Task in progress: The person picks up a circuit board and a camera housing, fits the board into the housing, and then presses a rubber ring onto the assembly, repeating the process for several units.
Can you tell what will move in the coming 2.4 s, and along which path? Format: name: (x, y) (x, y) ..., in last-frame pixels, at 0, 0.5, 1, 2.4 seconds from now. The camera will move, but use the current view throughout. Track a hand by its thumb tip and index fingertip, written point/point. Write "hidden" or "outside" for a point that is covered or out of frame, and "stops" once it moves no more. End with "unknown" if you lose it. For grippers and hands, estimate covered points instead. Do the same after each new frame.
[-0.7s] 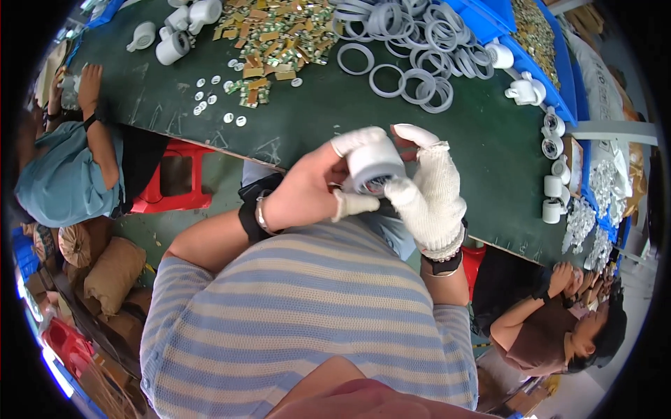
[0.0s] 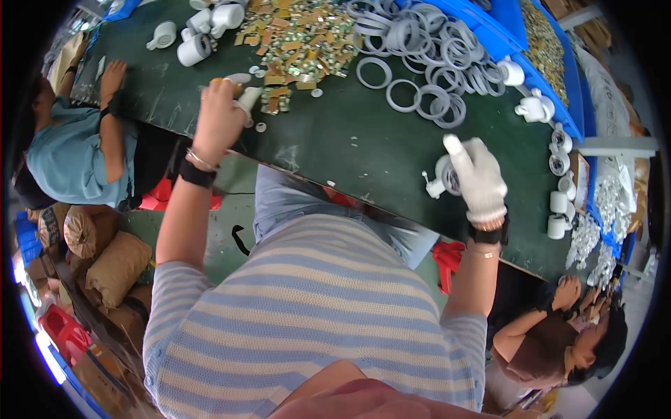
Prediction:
white camera housing with grey ring: (448, 175) (447, 162) (451, 166) (406, 194)
left hand: (250, 95)/(242, 84) (242, 93)/(238, 79) (241, 96)/(241, 84) (376, 197)/(379, 183)
right hand: (450, 143)/(458, 156) (418, 184)/(427, 171) (429, 184)/(434, 174) (402, 196)/(406, 190)

